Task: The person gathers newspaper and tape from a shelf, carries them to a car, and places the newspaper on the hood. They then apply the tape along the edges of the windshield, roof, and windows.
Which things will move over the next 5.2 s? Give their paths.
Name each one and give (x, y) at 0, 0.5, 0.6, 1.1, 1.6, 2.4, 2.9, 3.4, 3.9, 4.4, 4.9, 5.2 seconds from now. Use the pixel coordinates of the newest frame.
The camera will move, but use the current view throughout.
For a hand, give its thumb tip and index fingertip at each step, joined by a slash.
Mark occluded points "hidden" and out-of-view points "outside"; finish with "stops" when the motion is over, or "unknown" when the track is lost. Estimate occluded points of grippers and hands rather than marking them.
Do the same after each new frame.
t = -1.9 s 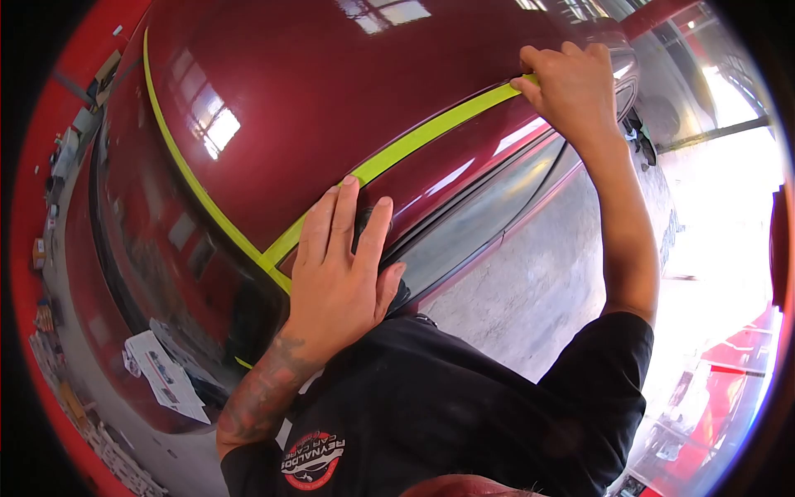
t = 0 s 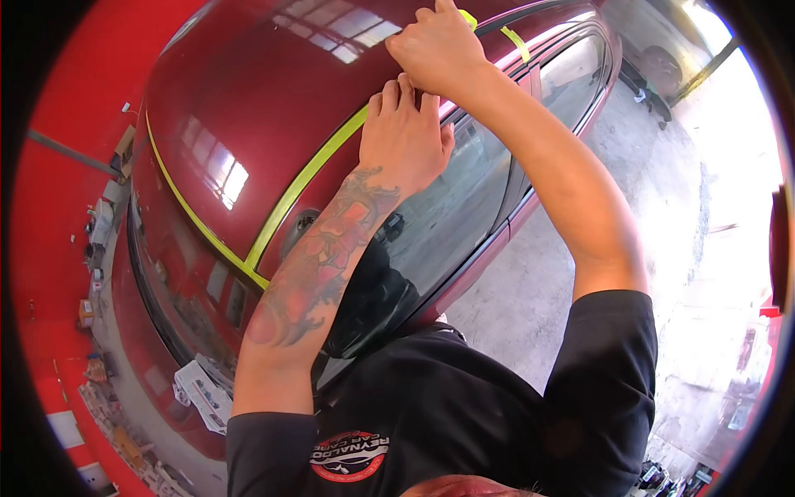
yellow-green masking tape roll: (466, 20) (447, 21) (443, 22) (426, 24) outside outside outside outside outside hidden hidden hidden

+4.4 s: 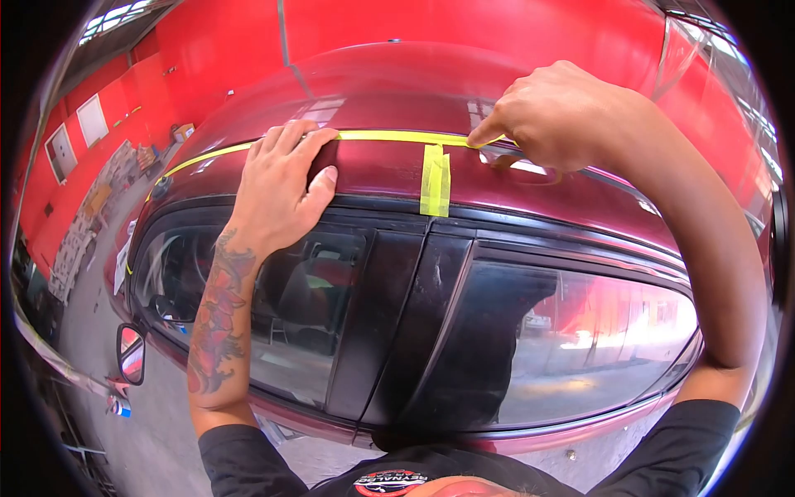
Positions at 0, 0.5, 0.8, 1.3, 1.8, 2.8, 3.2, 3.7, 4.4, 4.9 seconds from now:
yellow-green masking tape roll: hidden hidden hidden (482, 144) (646, 180) (706, 246) stops
left hand: (323, 175)/(329, 134) (363, 173)/(358, 134) (363, 173)/(356, 135) (471, 179)/(458, 147) (437, 172)/(435, 147) (419, 185)/(417, 156) (433, 183)/(428, 156) (514, 200)/(506, 166) (503, 197)/(506, 163) (573, 212)/(572, 175)
right hand: (533, 144)/(493, 143) (512, 150)/(485, 134) (514, 147)/(484, 138) (508, 148)/(479, 136) (656, 185)/(642, 152) (706, 232)/(689, 223) (704, 227)/(688, 219) stops

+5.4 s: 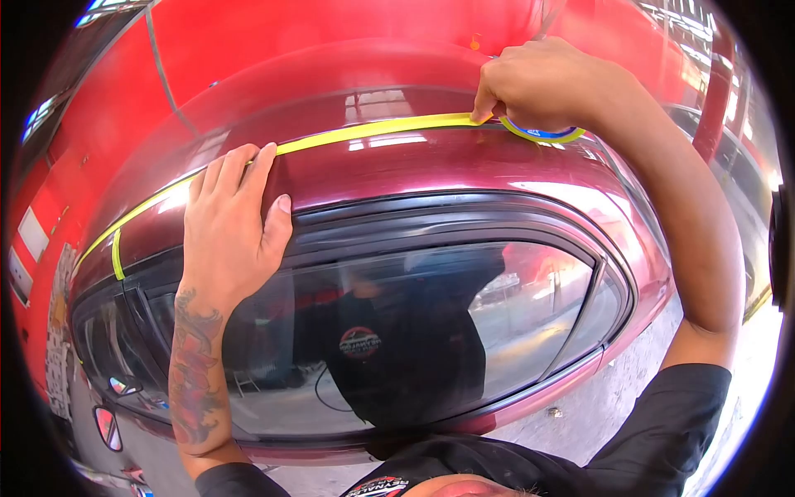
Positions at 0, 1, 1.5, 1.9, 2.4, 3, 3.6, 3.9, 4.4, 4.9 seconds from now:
yellow-green masking tape roll: (543, 122) (540, 115) (534, 118) (534, 119) (536, 124) (525, 124) (538, 96) (549, 99) (591, 125) (592, 128)
left hand: (273, 197)/(263, 152) (332, 188)/(335, 134) (337, 191)/(331, 137) (331, 191)/(332, 136) (346, 189)/(347, 133) (454, 175)/(455, 125) (452, 143)/(424, 121) (401, 139)/(360, 134) (318, 154)/(282, 145) (339, 150)/(302, 149)
right hand: (521, 99)/(494, 111) (514, 96)/(487, 105) (504, 108)/(484, 114) (506, 108)/(487, 113) (507, 108)/(483, 114) (494, 111)/(477, 110) (553, 104)/(526, 74) (558, 79)/(534, 59) (577, 104)/(556, 93) (578, 123)/(556, 127)

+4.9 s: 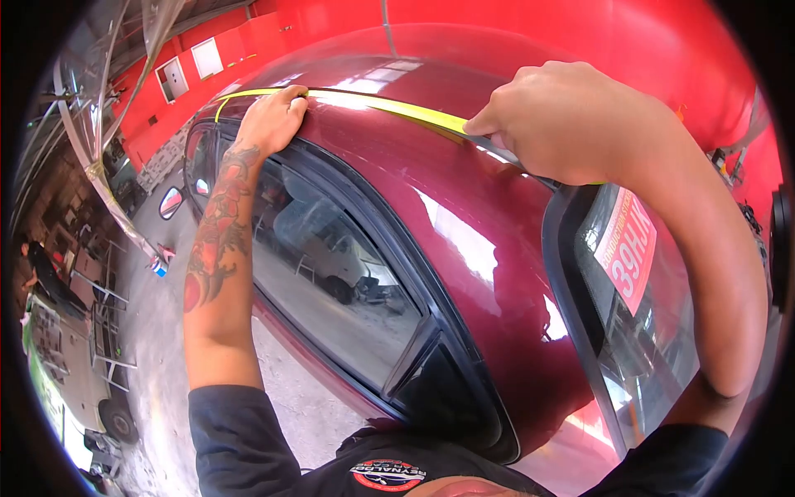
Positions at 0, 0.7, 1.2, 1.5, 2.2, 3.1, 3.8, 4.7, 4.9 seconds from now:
yellow-green masking tape roll: (570, 156) (583, 171) (576, 161) (576, 141) (568, 160) (630, 202) (632, 244) (618, 239) (619, 232)
left hand: (299, 99)/(301, 93) (309, 101)/(310, 92) (339, 112)/(345, 95) (334, 108)/(340, 93) (363, 124)/(381, 102) (435, 145)/(455, 126) (429, 146)/(449, 125) (541, 215)/(549, 181) (550, 218)/(560, 184)
right hand: (520, 129)/(499, 131) (530, 139)/(504, 133) (529, 143)/(505, 132) (524, 107)/(488, 109) (516, 121)/(496, 126) (605, 158)/(567, 125) (608, 197)/(571, 176) (594, 194)/(598, 183) (589, 193)/(596, 183)

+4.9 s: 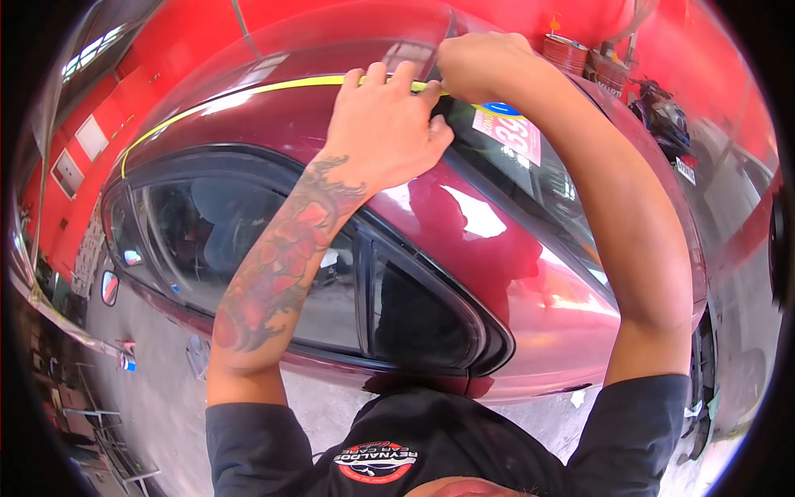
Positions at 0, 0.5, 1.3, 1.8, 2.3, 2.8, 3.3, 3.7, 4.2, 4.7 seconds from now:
yellow-green masking tape roll: (499, 108) (578, 104) (598, 291) (258, 274) (197, 404) (167, 399) (141, 401) (124, 397) (118, 373) (116, 358)
left hand: (430, 115)/(430, 88) (431, 115)/(424, 80) (291, 90)/(288, 84) (250, 271)/(253, 241) (193, 404)/(193, 396) (166, 400)/(165, 396) (139, 402)/(139, 399) (123, 397)/(123, 394) (117, 372)/(118, 370) (114, 358)/(115, 356)
right hand: (459, 87)/(463, 79) (500, 81)/(510, 77) (635, 284)/(631, 258) (372, 108)/(416, 61) (182, 120)/(205, 107) (123, 162)/(135, 150) (114, 169)/(123, 161) (114, 182)/(119, 173) (111, 189)/(115, 185) (110, 194)/(114, 192)

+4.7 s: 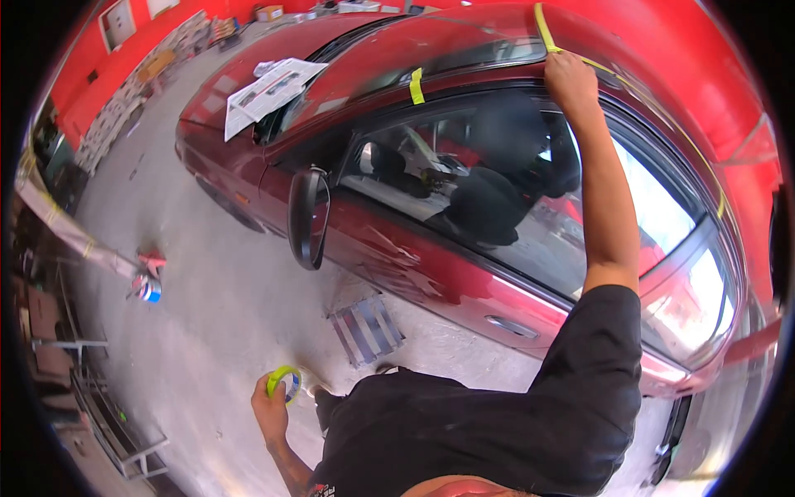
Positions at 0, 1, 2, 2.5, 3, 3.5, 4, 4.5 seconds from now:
yellow-green masking tape roll: (284, 384) (223, 337) (244, 344) (273, 360) (368, 395) (432, 401) (432, 488) (424, 488)
left hand: (281, 386)/(276, 376) (218, 344)/(223, 327) (229, 335)/(230, 331) (262, 343)/(260, 339) (346, 394)/(357, 389) (435, 386)/(448, 387) (558, 120)/(572, 79) (574, 156)/(581, 107)
right hand: (552, 64)/(554, 67) (230, 353)/(230, 333) (235, 365)/(246, 346) (259, 374)/(271, 356) (357, 394)/(360, 383) (417, 404)/(425, 401) (429, 481)/(429, 479) (420, 488)/(422, 485)

